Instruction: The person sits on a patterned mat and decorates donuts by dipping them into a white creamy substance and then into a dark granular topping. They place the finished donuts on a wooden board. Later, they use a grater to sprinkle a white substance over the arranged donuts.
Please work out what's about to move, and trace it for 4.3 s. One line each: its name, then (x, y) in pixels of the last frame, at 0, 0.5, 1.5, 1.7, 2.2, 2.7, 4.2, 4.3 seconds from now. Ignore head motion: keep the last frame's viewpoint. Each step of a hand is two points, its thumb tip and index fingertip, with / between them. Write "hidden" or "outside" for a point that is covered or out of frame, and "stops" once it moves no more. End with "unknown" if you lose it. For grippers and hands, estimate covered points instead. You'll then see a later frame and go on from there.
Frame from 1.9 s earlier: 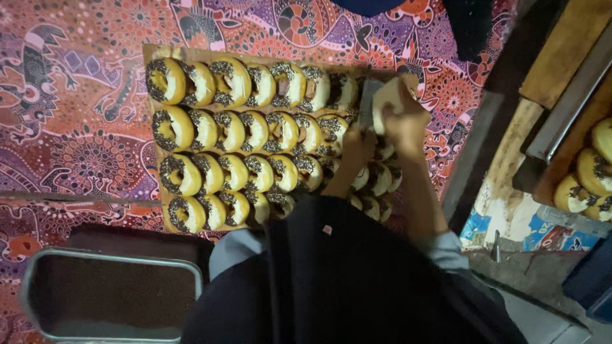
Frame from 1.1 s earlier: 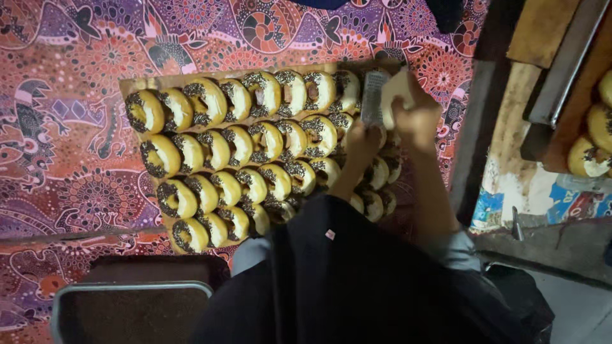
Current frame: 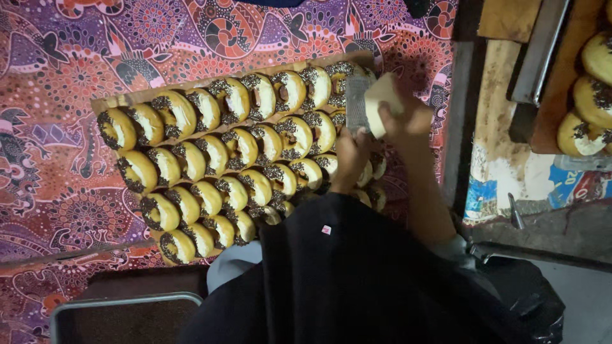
small metal hand grater: (358, 103) (356, 121) (378, 107) (378, 119) (288, 198) (170, 231) (160, 214) (159, 208)
block of white cheese: (382, 103) (366, 90) (391, 85) (393, 90) (362, 175) (214, 245) (161, 200) (155, 208)
left hand: (364, 129)/(361, 133) (359, 145)/(356, 144) (381, 130)/(378, 128) (383, 146)/(374, 143) (293, 228)/(294, 223) (188, 249)/(193, 246) (180, 232)/(187, 237) (180, 224)/(186, 228)
right hand: (383, 103)/(395, 74) (371, 85)/(378, 62) (392, 83)/(403, 63) (394, 84)/(404, 63) (364, 182)/(374, 162) (216, 253)/(210, 221) (156, 203)/(149, 178) (151, 210)/(143, 187)

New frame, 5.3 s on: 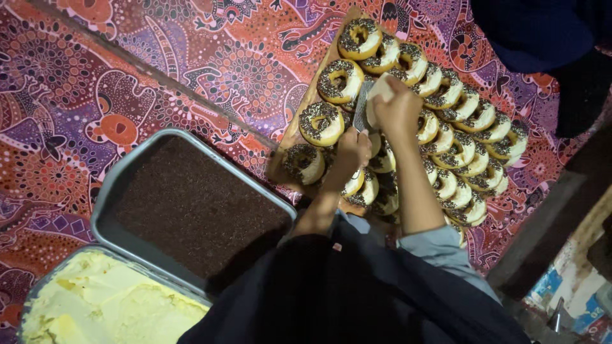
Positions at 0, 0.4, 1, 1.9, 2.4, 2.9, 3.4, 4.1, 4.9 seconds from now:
small metal hand grater: (362, 107) (376, 150) (383, 144) (399, 184) (400, 132) (402, 181) (418, 150) (427, 153) (445, 168)
block of white cheese: (380, 97) (398, 99) (400, 107) (432, 127) (426, 132) (429, 129) (433, 131) (449, 148) (464, 159)
left hand: (366, 132)/(364, 141) (373, 165)/(371, 167) (378, 166)/(376, 163) (390, 208)/(392, 210) (397, 159)/(393, 168) (398, 193)/(394, 186) (413, 171)/(413, 174) (425, 177)/(425, 184) (443, 186)/(443, 190)
right hand: (380, 96)/(391, 76) (402, 93)/(414, 76) (402, 101)/(413, 86) (436, 124)/(448, 108) (429, 130)/(442, 113) (432, 123)/(441, 111) (435, 128)/(445, 116) (451, 144)/(462, 132) (465, 155)/(476, 144)

